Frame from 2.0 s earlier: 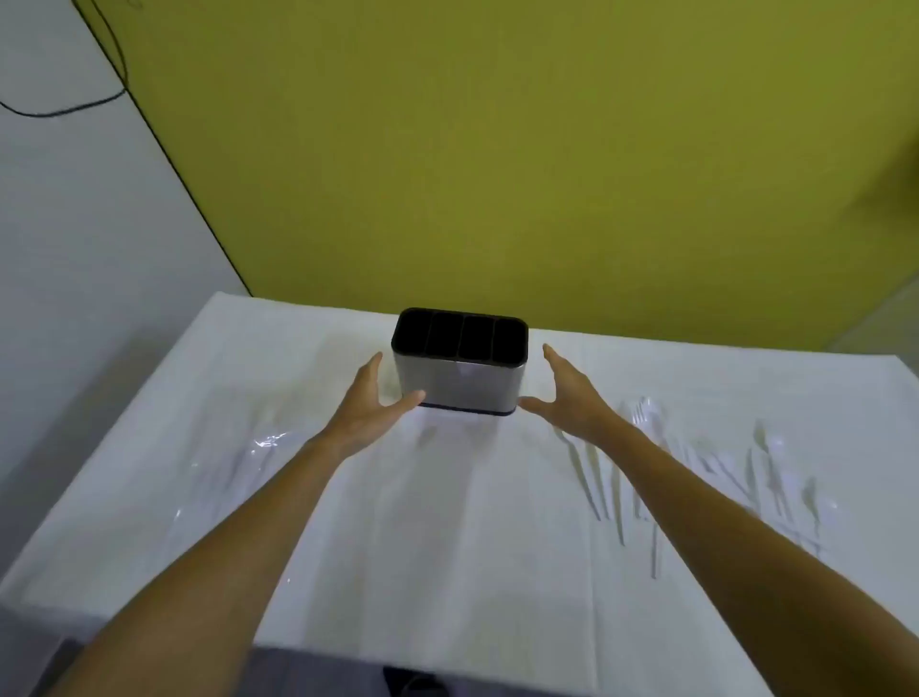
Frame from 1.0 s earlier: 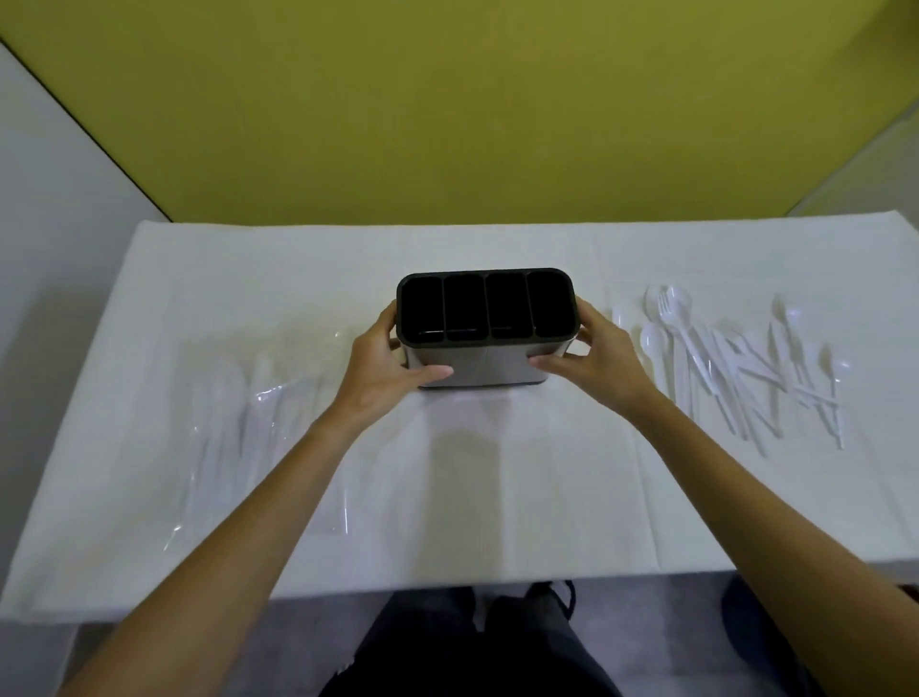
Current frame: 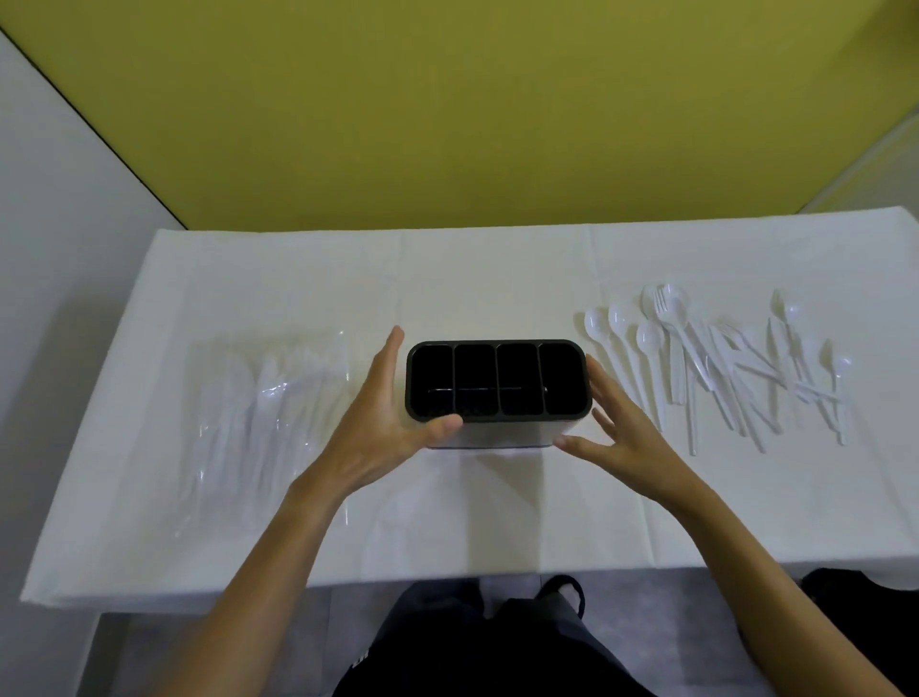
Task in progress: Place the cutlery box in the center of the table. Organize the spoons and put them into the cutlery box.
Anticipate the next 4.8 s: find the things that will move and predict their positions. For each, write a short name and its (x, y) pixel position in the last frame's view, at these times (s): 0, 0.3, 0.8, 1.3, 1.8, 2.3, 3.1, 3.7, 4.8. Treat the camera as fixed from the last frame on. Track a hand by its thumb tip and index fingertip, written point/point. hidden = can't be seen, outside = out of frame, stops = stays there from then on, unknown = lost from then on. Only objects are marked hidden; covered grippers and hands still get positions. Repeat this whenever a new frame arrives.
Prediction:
bunch of white plastic spoons: (639, 349) (639, 349) (639, 349) (639, 349) (621, 341) (643, 345) (626, 353) (663, 342) (812, 387)
left hand: (462, 413)/(408, 328) (528, 318)/(488, 248) (699, 307)/(660, 271) (638, 322)/(590, 318) (613, 337)/(615, 330) (652, 324)/(630, 326) (629, 325)/(623, 320) (661, 321)/(660, 320) (711, 327)/(687, 329)
right hand: (552, 438)/(576, 352) (646, 379)/(657, 337) (779, 387)/(774, 365) (717, 326)/(706, 317) (724, 329)/(716, 327) (766, 329)/(756, 334) (693, 291)/(691, 303) (817, 262)/(801, 275) (822, 385)/(825, 410)

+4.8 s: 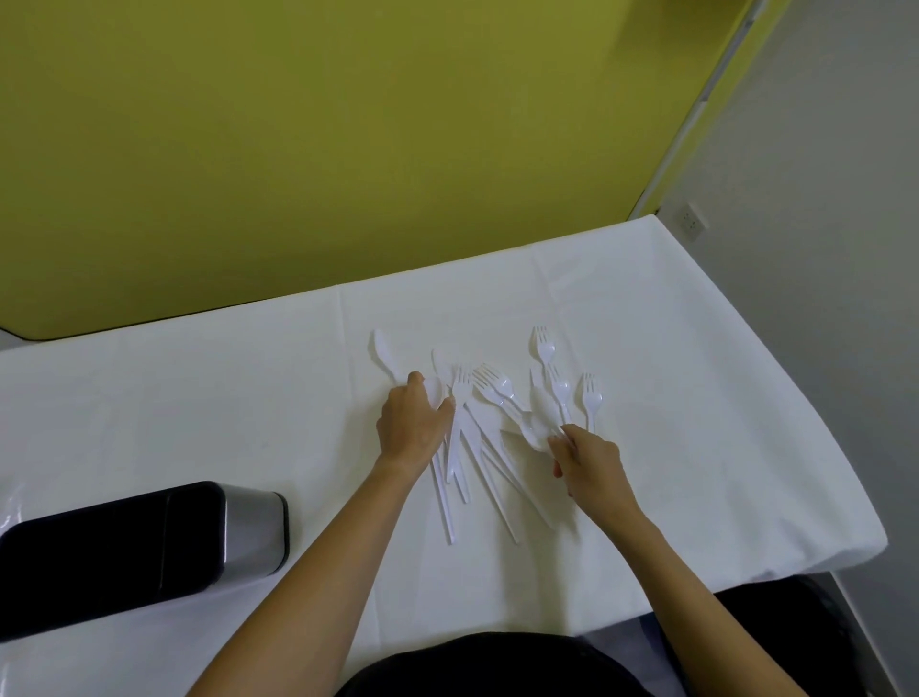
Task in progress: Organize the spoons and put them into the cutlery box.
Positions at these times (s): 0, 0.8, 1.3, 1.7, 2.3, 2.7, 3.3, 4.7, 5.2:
bunch of white plastic spoons: (549, 443) (547, 438) (541, 433) (540, 450) (467, 456) (475, 460) (484, 437) (478, 449) (469, 425)
left hand: (449, 393)/(425, 398) (438, 388)/(423, 390) (392, 410)/(395, 400) (411, 390)/(397, 400) (434, 366)/(453, 390) (454, 364)/(447, 397) (481, 400)/(475, 383) (460, 384)/(461, 377) (448, 362)/(452, 357)
right hand: (559, 439)/(563, 466) (562, 443)/(541, 428) (526, 449)/(543, 453) (492, 439)/(521, 458) (466, 428)/(453, 466) (451, 437)/(442, 470) (465, 443)/(477, 452) (455, 459)/(458, 445) (456, 401)/(454, 423)

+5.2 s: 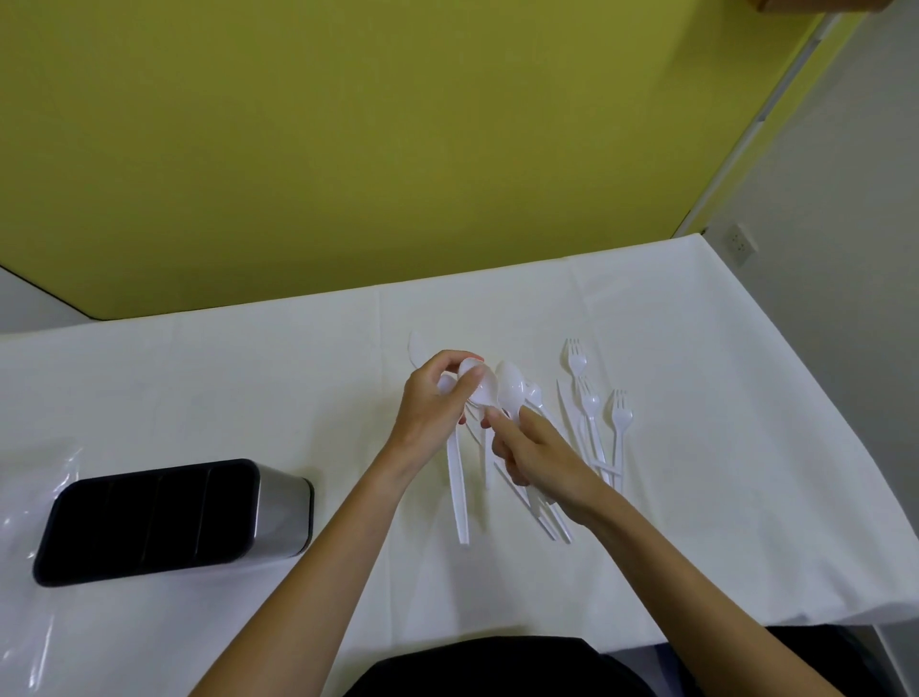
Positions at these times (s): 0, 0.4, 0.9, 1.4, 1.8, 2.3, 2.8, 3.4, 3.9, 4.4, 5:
bunch of white plastic spoons: (495, 428) (503, 428) (510, 431) (518, 440) (510, 424) (516, 451) (502, 456) (332, 410) (49, 451) (55, 460) (39, 526)
left hand: (478, 365)/(483, 361) (456, 353)/(479, 346) (501, 352)/(486, 343) (514, 373)/(517, 365) (517, 378)/(507, 369) (519, 415)/(530, 394) (523, 434)/(512, 413) (202, 338)/(212, 319) (4, 477)/(71, 461) (23, 489)/(105, 468) (27, 492)/(107, 471)
right hand: (484, 404)/(480, 426) (492, 417)/(497, 448) (499, 408)/(485, 431) (489, 445)/(514, 466) (484, 438)/(488, 411) (487, 449)/(479, 478) (469, 468)/(481, 493) (290, 405)/(309, 447) outside/(19, 482) (26, 455)/(34, 489) (20, 569)/(41, 528)

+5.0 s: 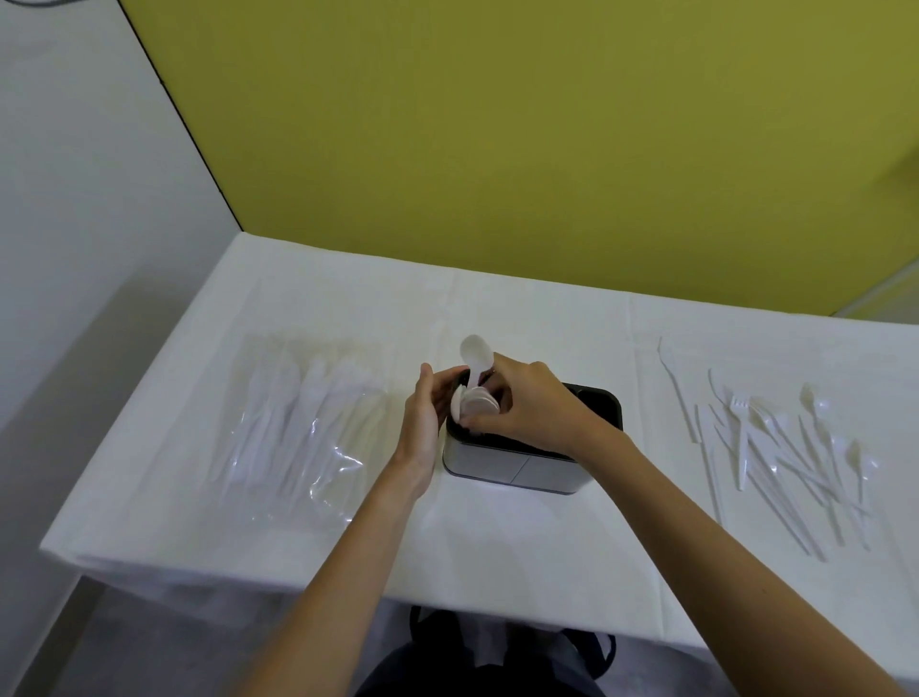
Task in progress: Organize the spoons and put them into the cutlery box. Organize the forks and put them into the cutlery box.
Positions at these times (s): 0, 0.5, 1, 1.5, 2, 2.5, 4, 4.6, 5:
bunch of white plastic forks: (818, 456) (818, 456) (818, 456) (818, 456) (818, 456) (818, 456) (873, 428) (682, 411) (700, 410)
left hand: (427, 366)/(473, 371) (420, 367)/(465, 371) (417, 353)/(465, 356) (652, 275)/(663, 275) (748, 410)/(741, 411) (747, 404)/(725, 400) (755, 379)/(757, 379) (726, 366)/(739, 375) (753, 370)/(752, 380)
right hand: (459, 419)/(473, 393) (483, 376)/(472, 310) (487, 377)/(482, 325) (742, 424)/(753, 390) (901, 513)/(883, 497) (876, 466)/(891, 478) (884, 420)/(877, 426) (830, 412)/(832, 424) (866, 417)/(852, 413)

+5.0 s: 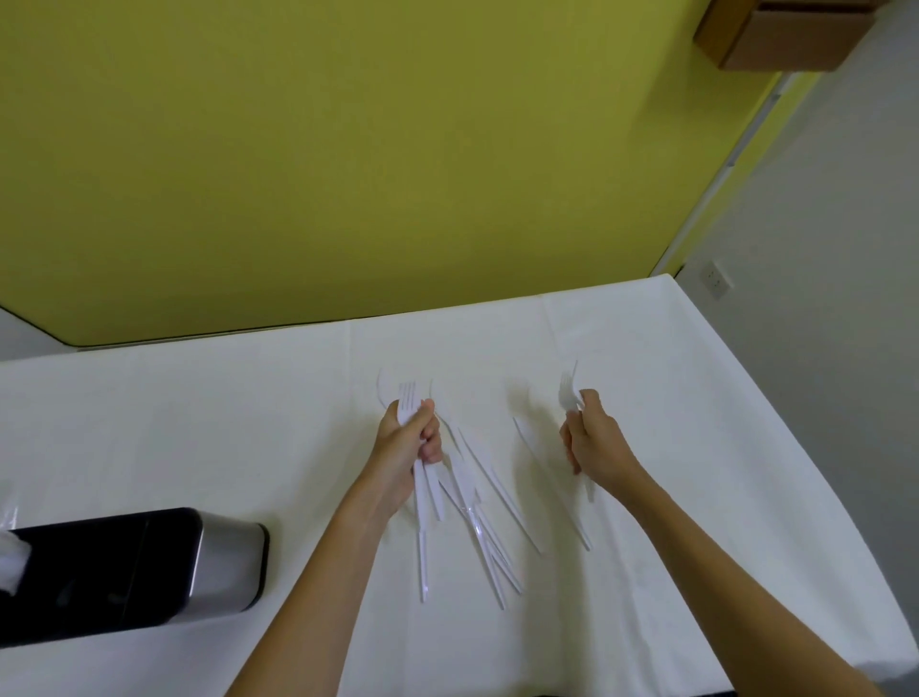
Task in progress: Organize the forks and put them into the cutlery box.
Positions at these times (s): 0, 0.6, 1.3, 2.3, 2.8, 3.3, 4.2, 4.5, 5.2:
bunch of white plastic forks: (418, 446) (444, 456) (495, 480) (465, 499) (323, 480) outside (67, 546) (27, 565) (53, 553)
left hand: (430, 400)/(424, 415) (453, 407)/(466, 423) (502, 432)/(507, 409) (474, 461)/(458, 459) (320, 437)/(312, 404) outside outside outside outside
right hand: (573, 412)/(566, 408) (538, 450)/(524, 471) (502, 477)/(493, 490) (453, 515)/(452, 558) (289, 496)/(321, 514) outside (23, 568)/(62, 507) (12, 554)/outside (160, 516)/(170, 447)

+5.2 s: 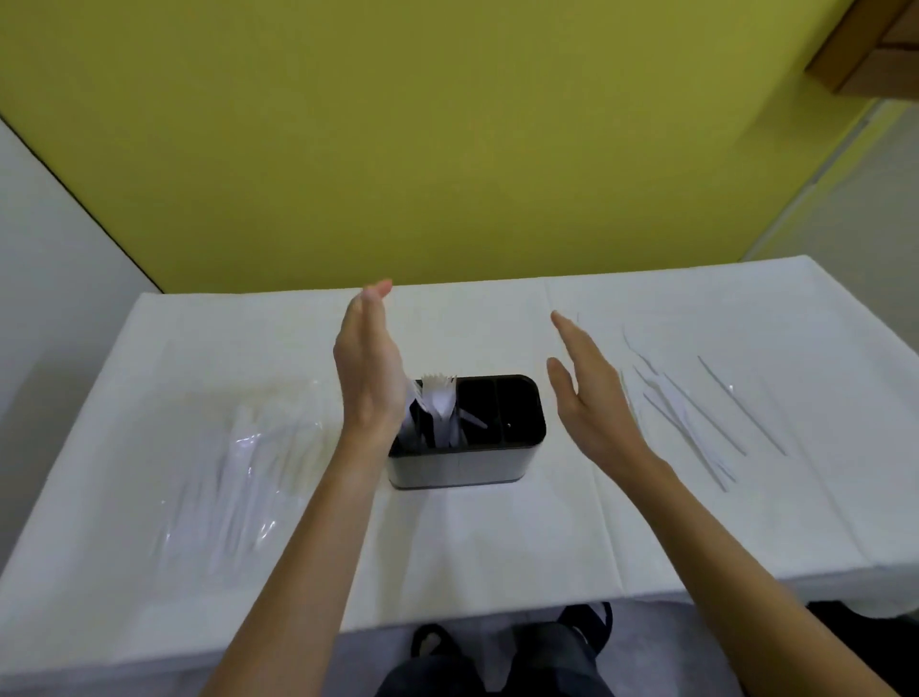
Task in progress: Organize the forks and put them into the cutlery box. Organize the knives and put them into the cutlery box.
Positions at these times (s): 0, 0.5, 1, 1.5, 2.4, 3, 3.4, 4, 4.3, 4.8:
bunch of white plastic knives: (685, 417) (685, 417) (685, 417) (679, 402) (608, 373) (675, 400) (645, 380) (598, 368) (631, 364) (674, 361)
left hand: (361, 293)/(390, 279) (657, 364)/(650, 363) (638, 410)/(630, 414) (616, 335)/(585, 343) (606, 374)/(612, 384) (672, 402)/(661, 399) (645, 388)/(638, 394) (615, 339)/(632, 381) (638, 328)/(645, 353) (671, 319)/(684, 347)
right hand: (554, 359)/(554, 314) (769, 427)/(761, 410) (738, 385)/(736, 387) (726, 404)/(720, 410) (726, 411)/(733, 429) (768, 395)/(765, 411) (698, 367)/(707, 381) (692, 357)/(700, 375) (709, 357)/(722, 381) (709, 386)/(702, 405)

